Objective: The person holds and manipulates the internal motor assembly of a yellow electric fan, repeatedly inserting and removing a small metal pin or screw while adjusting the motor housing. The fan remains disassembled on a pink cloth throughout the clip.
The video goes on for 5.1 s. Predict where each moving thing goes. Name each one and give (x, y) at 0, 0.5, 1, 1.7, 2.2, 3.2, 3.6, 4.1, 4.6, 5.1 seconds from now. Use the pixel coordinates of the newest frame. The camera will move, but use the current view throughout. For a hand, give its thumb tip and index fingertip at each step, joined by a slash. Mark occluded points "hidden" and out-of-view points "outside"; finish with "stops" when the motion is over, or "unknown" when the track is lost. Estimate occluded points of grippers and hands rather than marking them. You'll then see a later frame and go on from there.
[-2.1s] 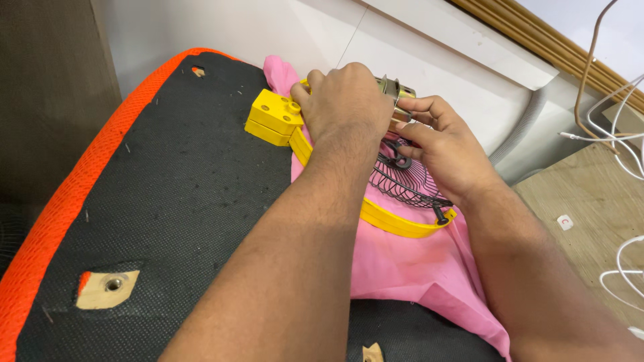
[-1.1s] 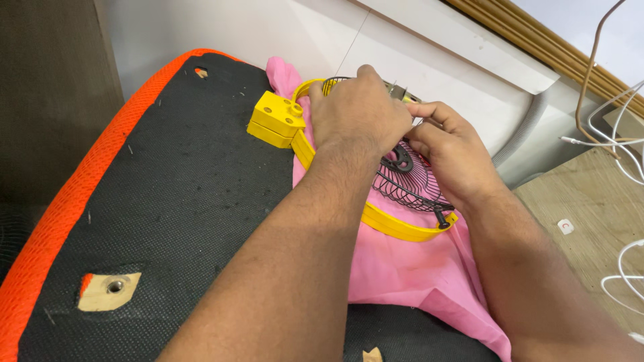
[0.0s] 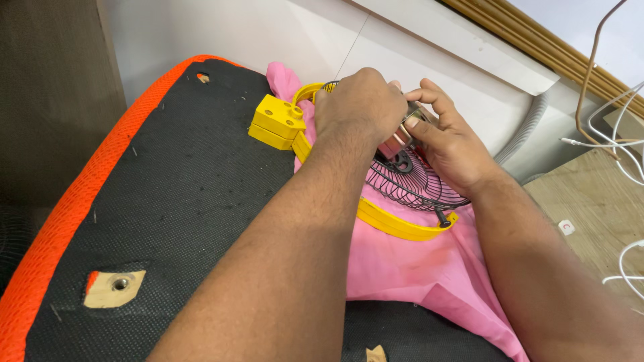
left hand: (397, 85)/(377, 100) (399, 102)/(380, 102) (399, 101)/(371, 101) (401, 90)/(369, 95) (397, 107)/(385, 109) (385, 103)/(388, 99) (386, 109)/(387, 109) (378, 107)/(371, 93) (392, 101)/(378, 105) (396, 99)/(374, 99)

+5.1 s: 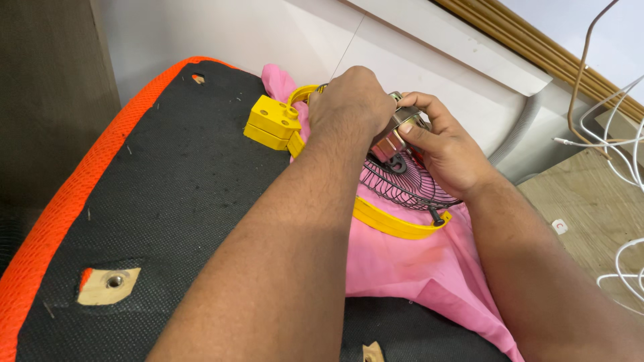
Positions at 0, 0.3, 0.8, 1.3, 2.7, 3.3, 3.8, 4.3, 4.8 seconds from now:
metal fan motor: (393, 128) (393, 128) (394, 128) (396, 125) (400, 124) (402, 124) (410, 126) (403, 127) (397, 128)
left hand: (391, 102)/(369, 101) (389, 102)/(380, 104) (390, 100)/(367, 103) (388, 93)/(366, 104) (388, 104)/(380, 107) (397, 91)/(374, 103) (408, 100)/(386, 103) (398, 96)/(377, 102) (390, 101)/(371, 110)
right hand: (404, 126)/(401, 105) (404, 124)/(401, 102) (403, 124)/(400, 102) (404, 123)/(400, 102) (415, 122)/(412, 98) (412, 121)/(409, 99) (419, 123)/(415, 98) (410, 122)/(405, 99) (401, 125)/(396, 104)

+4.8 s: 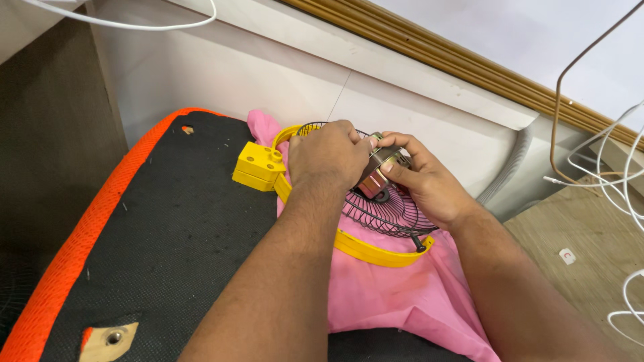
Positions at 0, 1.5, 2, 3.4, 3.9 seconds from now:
left hand: (372, 143)/(357, 151) (371, 156)/(357, 160) (368, 153)/(353, 155) (376, 160)/(362, 160) (367, 171)/(365, 140)
right hand: (384, 165)/(379, 144) (385, 174)/(383, 152) (382, 169)/(379, 147) (388, 176)/(392, 144) (386, 169)/(383, 146)

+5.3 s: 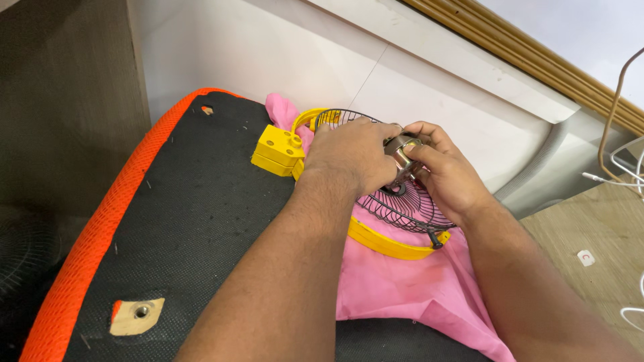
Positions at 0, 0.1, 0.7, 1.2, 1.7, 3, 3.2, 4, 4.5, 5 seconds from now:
metal fan motor: (401, 158) (402, 157) (402, 153) (407, 154) (411, 158) (413, 155) (413, 154) (409, 154) (406, 152) (406, 130)
left hand: (399, 157)/(399, 127) (393, 160)/(392, 144) (386, 175)/(383, 137) (404, 167)/(391, 132) (397, 173)/(395, 137) (398, 169)/(395, 129) (403, 170)/(396, 132) (394, 172)/(393, 134) (390, 176)/(368, 138) (425, 151)/(405, 78)
right hand: (410, 147)/(407, 130) (410, 147)/(407, 130) (408, 138)/(404, 127) (409, 140)/(403, 130) (409, 144)/(408, 132) (413, 144)/(409, 128) (414, 142)/(408, 129) (413, 147)/(409, 130) (419, 152)/(412, 131) (429, 145)/(396, 137)

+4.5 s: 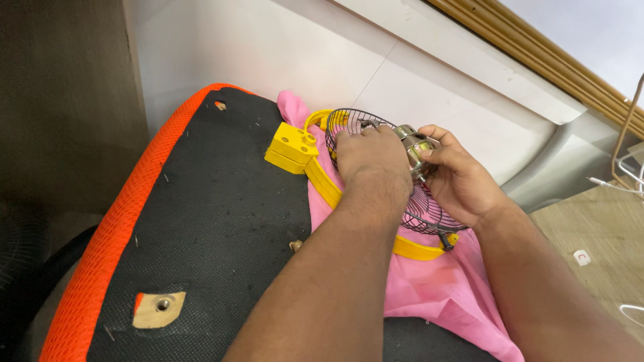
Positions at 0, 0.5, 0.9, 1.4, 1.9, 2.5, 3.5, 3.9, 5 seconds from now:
metal fan motor: (415, 154) (419, 132) (412, 144) (400, 133) (390, 109) (382, 95) (392, 151) stops
black wire fan grille with yellow frame: (415, 198) (415, 198) (415, 198) (415, 198) (399, 190) (395, 192) (407, 202) stops
left hand: (399, 178)/(376, 139) (437, 154)/(419, 80) (420, 172)/(408, 120) (413, 152)/(385, 113) (406, 122)/(376, 87) (408, 94)/(368, 61) (409, 152)/(388, 118) stops
right hand: (428, 154)/(421, 133) (439, 148)/(406, 139) (431, 159)/(413, 134) (441, 163)/(438, 149) (391, 186)/(381, 160) (391, 214)/(390, 180) (420, 179)/(413, 171) (422, 176)/(413, 169) (414, 170)/(421, 168)

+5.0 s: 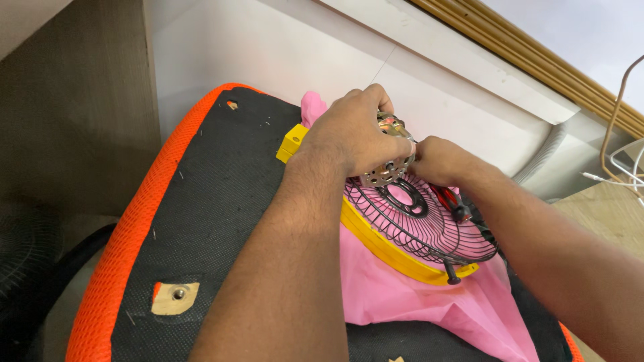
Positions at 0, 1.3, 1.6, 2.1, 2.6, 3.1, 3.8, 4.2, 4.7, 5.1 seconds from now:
metal fan motor: (387, 149) (380, 146) (380, 149) (379, 151) (379, 150) (381, 151) (378, 147) (401, 146) stops
long thin metal screw: hidden hidden hidden hidden hidden hidden (429, 144) (432, 148) (431, 162) (442, 140)
left hand: (405, 153)/(381, 116) (396, 144)/(374, 113) (400, 146)/(371, 115) (396, 151)/(371, 115) (399, 151)/(371, 117) (398, 150)/(374, 116) (389, 169)/(368, 106) (395, 179)/(381, 129) (402, 167)/(378, 125) (412, 160)/(378, 122)
right hand: (410, 169)/(417, 167) (421, 124)/(395, 136) (383, 156)/(380, 157) (378, 159)/(383, 148) (368, 168)/(357, 144) (386, 160)/(390, 153) (433, 130)/(429, 136) (442, 134)/(432, 138) (435, 143)/(421, 145) (458, 133)/(452, 133)

